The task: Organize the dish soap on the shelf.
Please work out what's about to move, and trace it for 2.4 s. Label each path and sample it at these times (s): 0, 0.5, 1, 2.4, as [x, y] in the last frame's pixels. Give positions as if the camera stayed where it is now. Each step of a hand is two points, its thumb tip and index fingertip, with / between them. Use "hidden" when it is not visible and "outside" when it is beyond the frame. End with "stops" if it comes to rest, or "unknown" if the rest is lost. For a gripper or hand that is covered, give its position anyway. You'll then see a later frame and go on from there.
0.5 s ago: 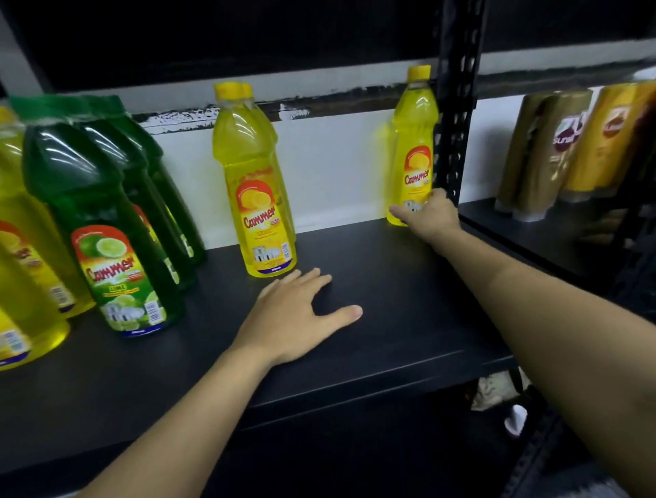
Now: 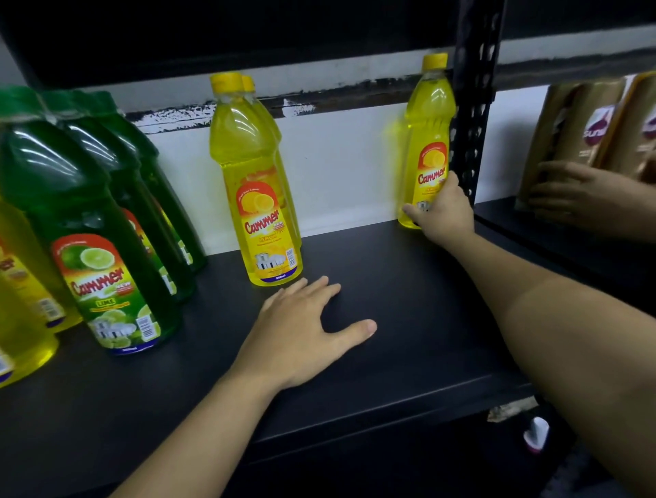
yellow dish soap bottle: [427, 147] [426, 154] [410, 178] [254, 217]
left hand: [373, 323]/[342, 279] [368, 319]/[340, 282] [342, 305]/[326, 281] [247, 283]/[223, 243]
right hand: [404, 205]/[444, 179] [408, 217]/[444, 191] [398, 258]/[421, 216] [282, 291]/[300, 272]

